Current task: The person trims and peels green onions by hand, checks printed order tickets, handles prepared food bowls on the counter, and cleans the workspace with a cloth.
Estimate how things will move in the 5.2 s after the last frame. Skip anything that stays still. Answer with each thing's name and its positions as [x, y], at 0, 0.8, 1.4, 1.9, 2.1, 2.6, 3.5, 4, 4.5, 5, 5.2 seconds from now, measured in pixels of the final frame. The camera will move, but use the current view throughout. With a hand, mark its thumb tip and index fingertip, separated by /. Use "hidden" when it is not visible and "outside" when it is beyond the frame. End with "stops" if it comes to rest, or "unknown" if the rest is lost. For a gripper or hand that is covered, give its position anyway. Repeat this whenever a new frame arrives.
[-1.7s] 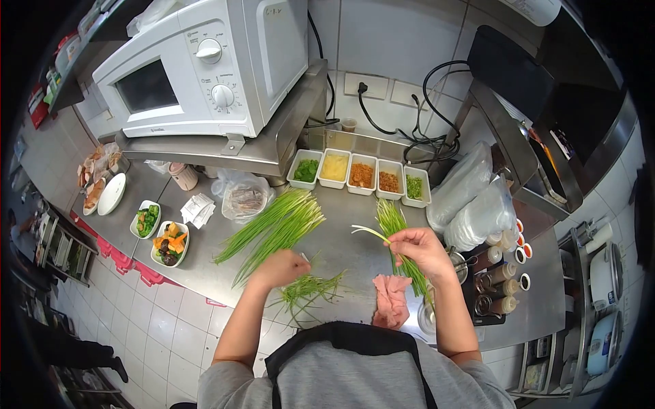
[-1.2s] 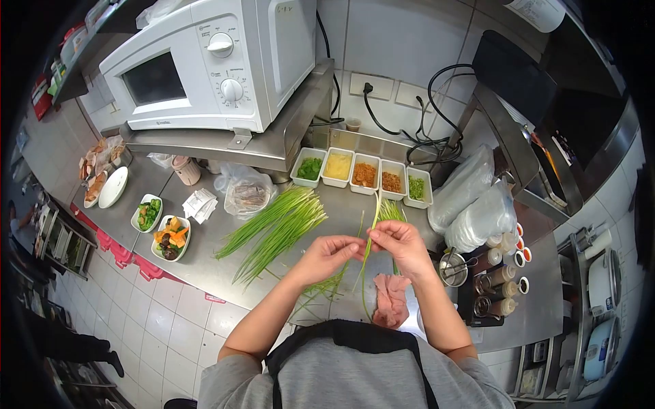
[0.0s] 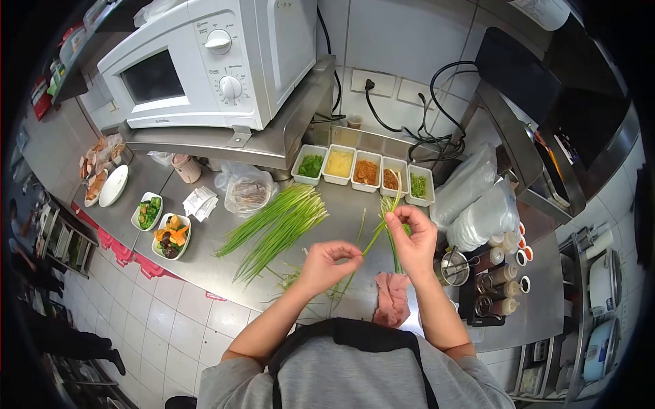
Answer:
single green onion: [375, 237] [413, 225] [418, 222] hidden hidden hidden hidden hidden hidden hidden hidden
thin green onion leaf: [361, 225] [361, 225] [365, 230] [372, 218] [369, 222] [346, 245] hidden hidden hidden hidden hidden
pile of green onion trimmings: [295, 283] [295, 283] [295, 283] [295, 283] [295, 283] [295, 283] [295, 283] [333, 280] [323, 274] [324, 280] [311, 290]
small bunch of trimmed green onions: [395, 243] [395, 243] [395, 243] [395, 243] [395, 243] [395, 243] [395, 243] [403, 240] [406, 232] [407, 243] [407, 243]
left hand: [357, 258]/[358, 256] [344, 266]/[349, 269] [352, 260]/[343, 260] [349, 252]/[347, 252] [345, 257]/[345, 255] [326, 267]/[326, 267] [309, 252]/[314, 255] [322, 280]/[324, 279] [336, 282]/[338, 275] [333, 285]/[336, 265] [311, 260]/[311, 239]
right hand: [389, 216]/[392, 216] [449, 201]/[449, 199] [410, 211]/[411, 209] [367, 246]/[366, 244] [376, 230]/[375, 224] [375, 225]/[371, 217] [356, 294]/[351, 291] [392, 225]/[408, 208] [394, 231]/[405, 213] [354, 271]/[357, 250] [376, 273]/[381, 263]

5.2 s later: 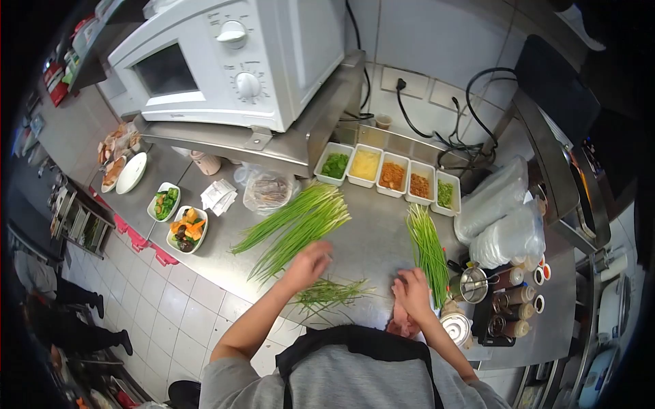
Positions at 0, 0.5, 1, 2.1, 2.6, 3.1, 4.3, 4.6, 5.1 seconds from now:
pink cloth: [403, 315] [392, 316] [422, 313] [409, 341] [395, 287] [443, 288] [399, 252] [403, 262] [393, 302]
left hand: [329, 266]/[331, 244] [303, 231]/[299, 213] [347, 292]/[354, 281] [410, 318]/[420, 302] [425, 289]/[422, 264] [439, 287]/[438, 249] [437, 274]/[430, 247] [408, 296]/[413, 279] [193, 246]/[197, 247]
right hand: [394, 285]/[400, 274] [393, 297]/[398, 290] [413, 283]/[412, 282] [392, 283]/[377, 280] [420, 265]/[401, 259] [431, 260]/[419, 247] [439, 254]/[415, 235] [433, 249]/[410, 244] [378, 322]/[397, 285]

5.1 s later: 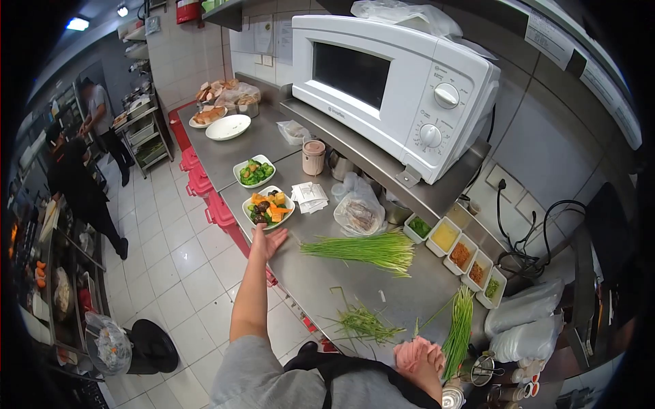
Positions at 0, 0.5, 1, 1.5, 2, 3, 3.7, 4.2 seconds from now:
pink cloth: [414, 358] [413, 360] [414, 366] [414, 366] [414, 366] [414, 366] [418, 360] outside
white bowl of mixed vegetables: [268, 208] [298, 226] [469, 353] outside outside outside stops
white bowl of broccoli: [254, 172] [254, 172] [254, 172] hidden hidden [257, 170] [271, 189] [424, 340]
left hand: [267, 225]/[266, 227] [283, 237]/[290, 231] [428, 350]/[444, 337] [472, 388]/[485, 377] [458, 366]/[461, 356] [243, 181]/[258, 189] [264, 203]/[268, 199] [380, 336]/[383, 330]
right hand: [399, 368]/[428, 344] [419, 352]/[421, 340] [460, 385]/[471, 363] outside outside outside [406, 387]/[417, 380] outside

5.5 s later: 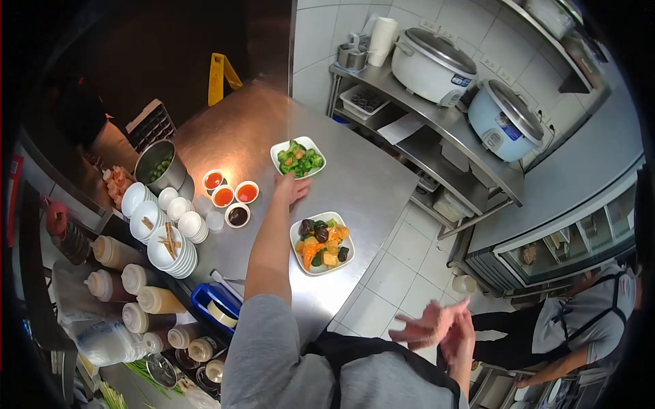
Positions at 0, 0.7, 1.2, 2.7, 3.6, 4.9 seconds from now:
pink cloth: [432, 325] [363, 214] [370, 213] [365, 180] [325, 377] outside
white bowl of mixed vegetables: [322, 243] [321, 244] [321, 244] [305, 165] stops
white bowl of broccoli: [298, 158] [280, 132] stops
round clear plastic lid: [204, 401] [204, 401] [204, 401] [204, 401] [204, 401] outside
left hand: [295, 171]/[291, 171] [312, 272]/[302, 260] [319, 269]/[302, 257] [323, 210]/[314, 210] [338, 389]/[312, 388] outside
right hand: [462, 313]/[458, 305] [341, 198]/[332, 192] [324, 212]/[325, 214] [372, 147]/[362, 152] [329, 389]/[304, 400] outside/[174, 405]

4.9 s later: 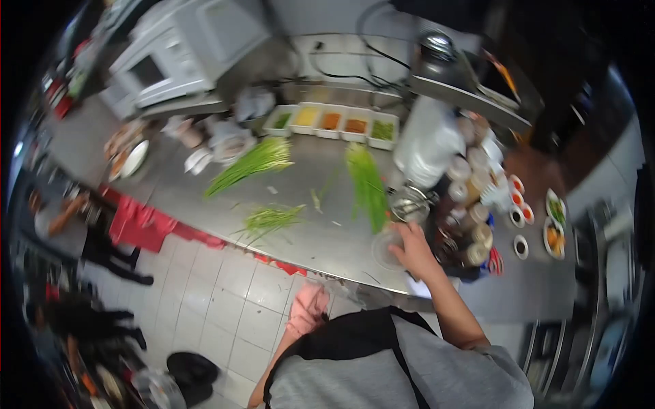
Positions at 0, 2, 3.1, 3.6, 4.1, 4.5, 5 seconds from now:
pink cloth: [308, 308] [317, 204] [276, 226] [352, 233] [355, 241] stops
round clear plastic lid: [390, 248] [380, 339] [359, 262] [456, 236] [501, 256] [506, 252] [472, 228]
pile of green onion trimmings: [270, 219] hidden [251, 215] [261, 211] [261, 211] [261, 211] [260, 205]
left hand: [324, 297]/[321, 299] [319, 228]/[324, 219] [282, 214]/[283, 196] [347, 235]/[354, 217] [356, 183]/[346, 174] [357, 190]/[352, 173] [264, 203]/[243, 190]
right hand: [393, 251]/[396, 226] [377, 327]/[401, 314] [374, 261]/[382, 245] [479, 249]/[491, 222] [515, 267]/[524, 247] [525, 257]/[532, 238] [495, 232]/[500, 210]

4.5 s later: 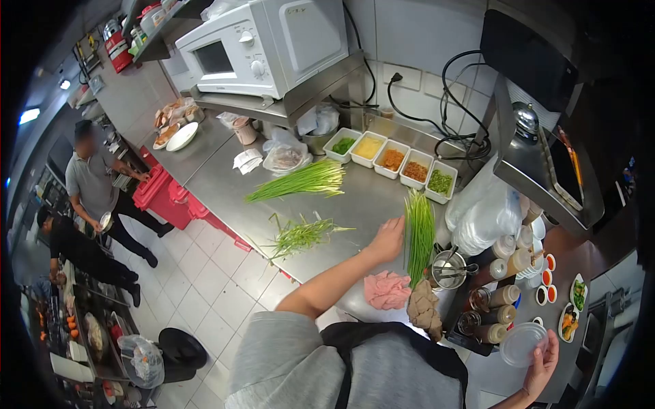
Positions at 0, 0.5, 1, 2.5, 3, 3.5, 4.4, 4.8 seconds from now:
round clear plastic lid: [524, 345] [506, 319] [379, 263] hidden hidden hidden hidden hidden
large bunch of green onions: [304, 180] [304, 180] [304, 180] [304, 180] [304, 180] [300, 182] [276, 182] [277, 180]
left hand: [403, 241]/[403, 221] [308, 230]/[289, 210] [285, 224]/[279, 203] unknown
right hand: [538, 349]/[550, 330] [521, 323]/[533, 301] [393, 265]/[400, 240] unknown

